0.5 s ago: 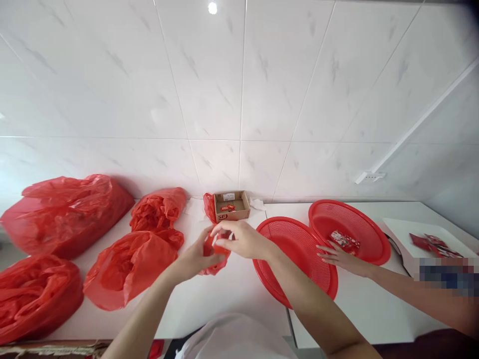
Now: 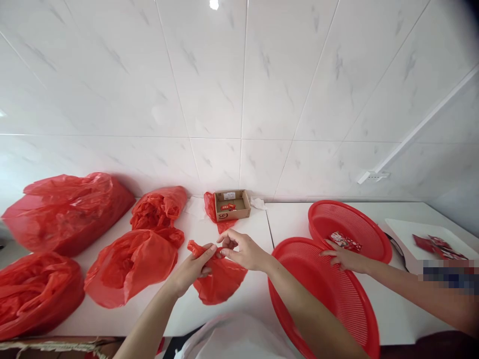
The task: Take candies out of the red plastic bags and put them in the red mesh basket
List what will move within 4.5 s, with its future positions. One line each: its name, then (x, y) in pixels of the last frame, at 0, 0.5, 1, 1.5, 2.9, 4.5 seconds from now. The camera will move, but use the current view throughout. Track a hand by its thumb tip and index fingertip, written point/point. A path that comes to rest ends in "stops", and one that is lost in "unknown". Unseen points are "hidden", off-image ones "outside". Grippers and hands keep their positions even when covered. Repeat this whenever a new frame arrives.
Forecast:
small red plastic bag: (218, 276) (218, 268) (220, 274) (227, 257) (233, 271) outside
red mesh basket: (350, 232) (350, 232) (350, 232) (350, 232) (350, 232) (291, 229)
left hand: (216, 245)/(221, 254) (214, 266)/(220, 268) (214, 255)/(222, 246) (204, 268)/(210, 272) (210, 266)/(203, 284) outside
right hand: (223, 252)/(220, 244) (220, 245)/(212, 242) (222, 251)/(220, 256) (247, 231)/(247, 236) (243, 232)/(252, 240) (275, 256)/(277, 258)

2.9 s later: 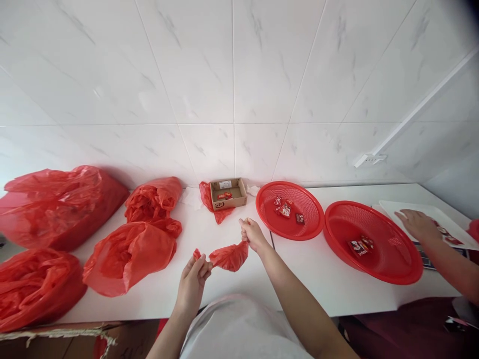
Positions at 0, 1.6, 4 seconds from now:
small red plastic bag: (229, 257) outside hidden
red mesh basket: (290, 210) (288, 214) (286, 226)
left hand: (205, 255)/(199, 272) outside (134, 204)/(139, 212)
right hand: (238, 220)/(248, 227) (271, 241)/(273, 243) (237, 244)/(235, 238)

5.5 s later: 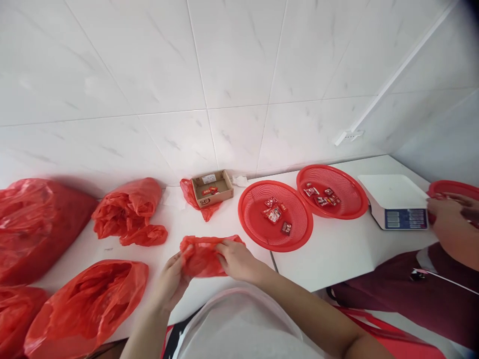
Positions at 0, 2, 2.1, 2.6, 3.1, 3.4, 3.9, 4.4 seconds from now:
small red plastic bag: (206, 256) (227, 261) (229, 263) (223, 267) (222, 260) (223, 258) (221, 253) (220, 255)
red and cream candy packets: (274, 214) (254, 221) (255, 222) (229, 267) (230, 257) stops
dark red wrapped candy: (287, 228) (287, 228) (287, 228) (287, 228) (287, 228) (279, 217) (269, 215) (258, 211)
red and white wrapped candy: (270, 202) (270, 202) (270, 202) (270, 202) (270, 202) (270, 202) (270, 202) (255, 204)
left hand: (194, 248)/(198, 251) (198, 263)/(198, 266) (197, 261)/(198, 265) (203, 260)/(203, 268) (194, 256)/(198, 248) (193, 252)/(198, 248) (192, 247)/(195, 246) (193, 248)/(198, 248)
right hand: (219, 256)/(213, 254) (251, 220)/(252, 218) (251, 221)/(253, 218) (220, 259)/(223, 259) (244, 228)/(241, 225) (278, 222)/(277, 215) (274, 203)/(278, 198) (254, 209)/(252, 207)

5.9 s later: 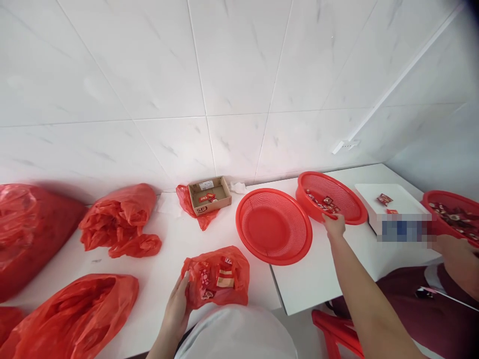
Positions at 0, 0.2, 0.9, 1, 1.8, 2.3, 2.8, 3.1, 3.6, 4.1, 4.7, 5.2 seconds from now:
small red plastic bag: (217, 278) (218, 277) (201, 293) (198, 295) (204, 291) (198, 299) (195, 306) (196, 295) (196, 305) (194, 315) (203, 302) (196, 287)
red mesh basket: (331, 198) (322, 185) (224, 246) (235, 243) (263, 232) stops
red mesh basket: (274, 226) (274, 226) (295, 218) (303, 216) (328, 212) stops
red and cream candy packets: (225, 273) (225, 273) hidden hidden (220, 286) (214, 292) (212, 297) (220, 285) hidden hidden hidden hidden
red and white wrapped candy: (204, 279) (204, 279) (204, 279) (204, 279) (204, 279) (198, 289) (194, 298) (204, 287) hidden hidden hidden hidden
right hand: (322, 210)/(328, 211) (319, 213)/(326, 213) (251, 287)/(251, 280) (259, 281)/(260, 276) (231, 294)/(226, 284) (235, 284)/(228, 283) (235, 271)/(244, 277) (237, 273)/(241, 267) (210, 306)/(204, 310) (204, 295)/(198, 289) (196, 284)/(187, 279) (211, 256)/(215, 265)

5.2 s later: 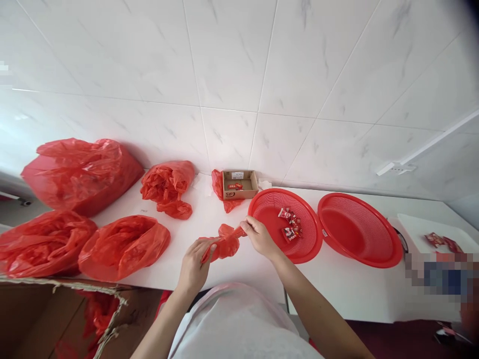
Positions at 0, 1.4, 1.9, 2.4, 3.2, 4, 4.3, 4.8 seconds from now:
small red plastic bag: (225, 242) (167, 284) hidden hidden hidden hidden hidden hidden
small red plastic bag: hidden hidden hidden hidden hidden (166, 230) (219, 239) (231, 217)
left hand: (214, 247)/(223, 242) (155, 266)/(163, 279) unknown
right hand: (242, 223)/(243, 233) (209, 244)/(211, 242) (224, 247)/(227, 253) (234, 249)/(238, 256) (237, 252)/(241, 258) (232, 244)/(231, 245) (233, 228)/(232, 230) (273, 209)/(270, 216)

